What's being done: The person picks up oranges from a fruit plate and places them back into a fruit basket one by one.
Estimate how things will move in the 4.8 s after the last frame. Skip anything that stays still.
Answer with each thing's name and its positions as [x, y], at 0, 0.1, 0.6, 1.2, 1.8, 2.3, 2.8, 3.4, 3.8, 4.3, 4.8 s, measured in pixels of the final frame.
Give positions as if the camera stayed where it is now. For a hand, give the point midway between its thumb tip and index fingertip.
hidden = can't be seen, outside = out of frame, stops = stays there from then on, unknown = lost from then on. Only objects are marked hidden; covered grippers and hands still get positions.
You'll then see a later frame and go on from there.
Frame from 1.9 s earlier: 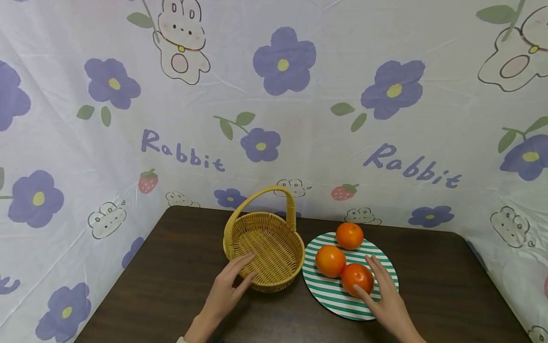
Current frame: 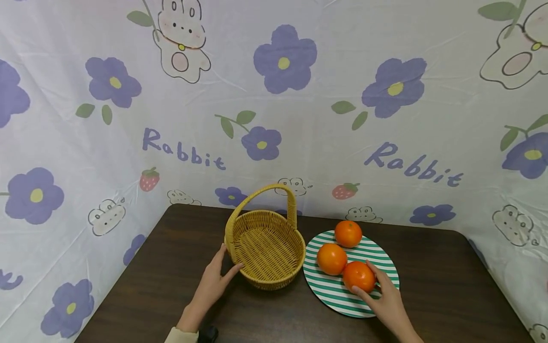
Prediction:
orange: [359, 277] [359, 277] [360, 276] [349, 270] [332, 260] [318, 255] [306, 250] [297, 245] [291, 245] [287, 242] [283, 241]
right hand: [356, 264] [356, 264] [356, 263] [347, 258] [331, 249] [318, 245] [307, 240] [298, 235] [292, 236] [288, 232] [285, 231]

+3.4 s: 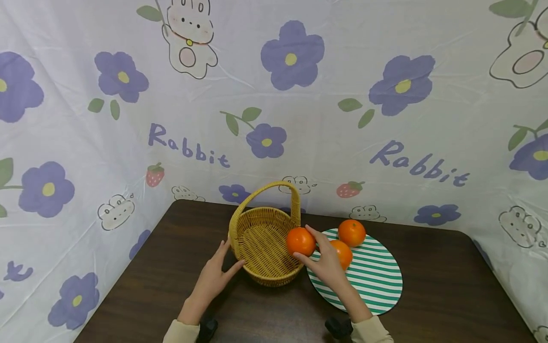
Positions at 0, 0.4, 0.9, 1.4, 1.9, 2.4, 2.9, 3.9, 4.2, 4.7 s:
orange: [301, 243] [295, 242] [291, 240] [287, 238] [282, 238] [281, 239] [280, 240] [288, 250] stops
right hand: [301, 233] [296, 233] [292, 230] [288, 229] [283, 229] [282, 229] [283, 228] [304, 232] [311, 234] [323, 240]

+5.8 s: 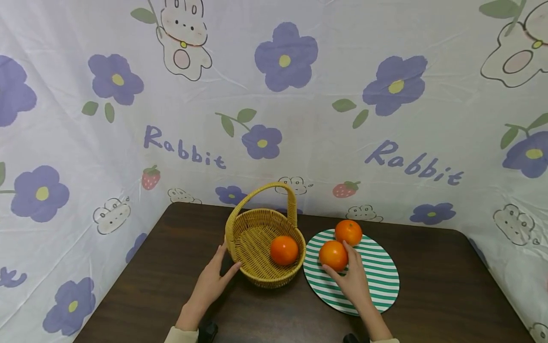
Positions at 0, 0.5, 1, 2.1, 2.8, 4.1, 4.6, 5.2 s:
orange: [284, 251] [284, 251] [284, 251] [284, 251] hidden [273, 235] [269, 228] [266, 227]
orange: [333, 256] [333, 256] [328, 253] [295, 251] [278, 257] [266, 254] [261, 252] [260, 252]
right hand: [332, 246] [331, 245] [326, 242] [295, 240] [279, 247] [267, 243] [264, 241] [262, 241]

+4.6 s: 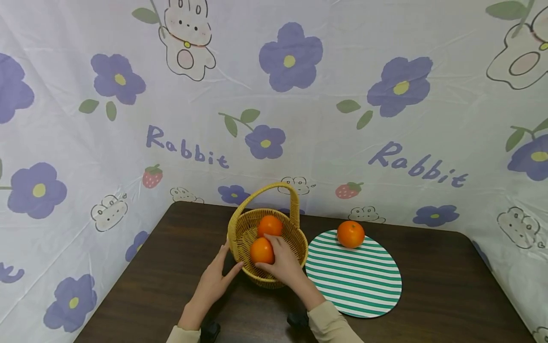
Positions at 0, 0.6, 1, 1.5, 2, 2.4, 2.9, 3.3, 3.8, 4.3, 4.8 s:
right hand: [265, 242] [264, 242] [264, 242] [269, 244] [277, 243] [284, 243] [297, 245] [307, 247] [325, 249] [338, 248] [346, 246]

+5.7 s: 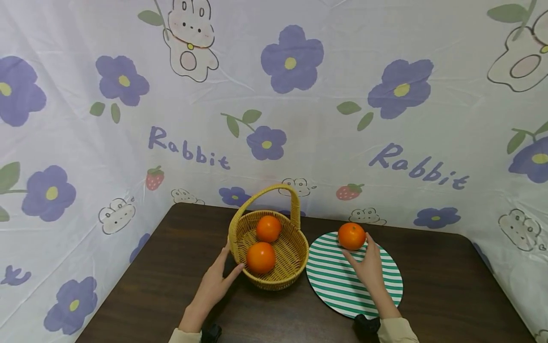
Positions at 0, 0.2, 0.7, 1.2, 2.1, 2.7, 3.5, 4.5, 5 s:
orange: [352, 236] [352, 236] [352, 236] [352, 236] [350, 239] [340, 237] [326, 235] [303, 245] [293, 252]
right hand: [352, 236] [352, 233] [352, 229] [350, 227] [347, 230] [339, 229] [326, 227] [304, 236] [294, 242]

